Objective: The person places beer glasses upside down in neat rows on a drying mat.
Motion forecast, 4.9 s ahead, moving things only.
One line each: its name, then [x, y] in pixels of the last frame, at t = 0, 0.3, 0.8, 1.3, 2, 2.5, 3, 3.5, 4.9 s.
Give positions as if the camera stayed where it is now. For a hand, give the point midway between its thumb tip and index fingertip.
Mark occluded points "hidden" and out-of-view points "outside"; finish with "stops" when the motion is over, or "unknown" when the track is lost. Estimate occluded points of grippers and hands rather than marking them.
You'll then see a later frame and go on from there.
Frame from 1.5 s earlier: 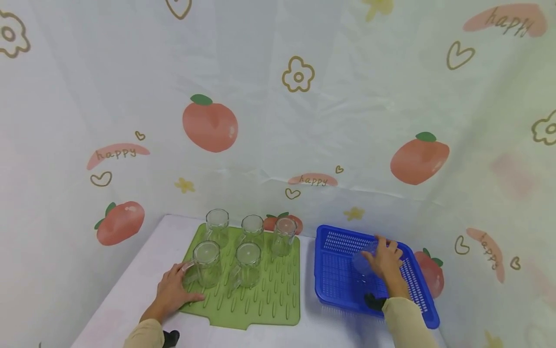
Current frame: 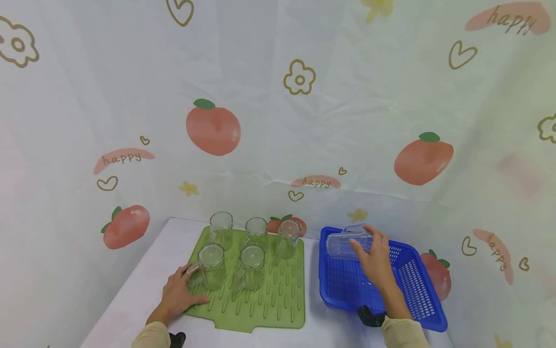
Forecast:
clear glass beer mug: [348, 245] [340, 243] [327, 245] [312, 249] [293, 255] [285, 258] [283, 260] [281, 259] [276, 261]
left hand: [200, 287] [200, 287] [200, 286] [200, 286] [200, 286] [198, 283] [194, 269] [209, 250] [271, 257]
right hand: [357, 234] [353, 233] [343, 233] [330, 237] [312, 244] [305, 247] [304, 251] [302, 252] [294, 255]

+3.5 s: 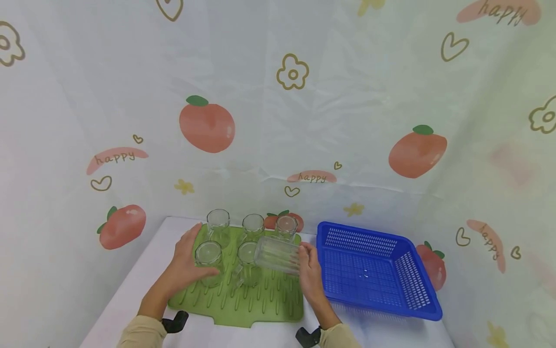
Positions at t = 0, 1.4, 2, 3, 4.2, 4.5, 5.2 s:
clear glass beer mug: [278, 255] [273, 257] [277, 259] [281, 261] [285, 269] stops
left hand: [206, 248] [268, 253] [274, 256] [280, 255] [296, 271] stops
right hand: [299, 247] [291, 251] [292, 253] [299, 251] [309, 237] stops

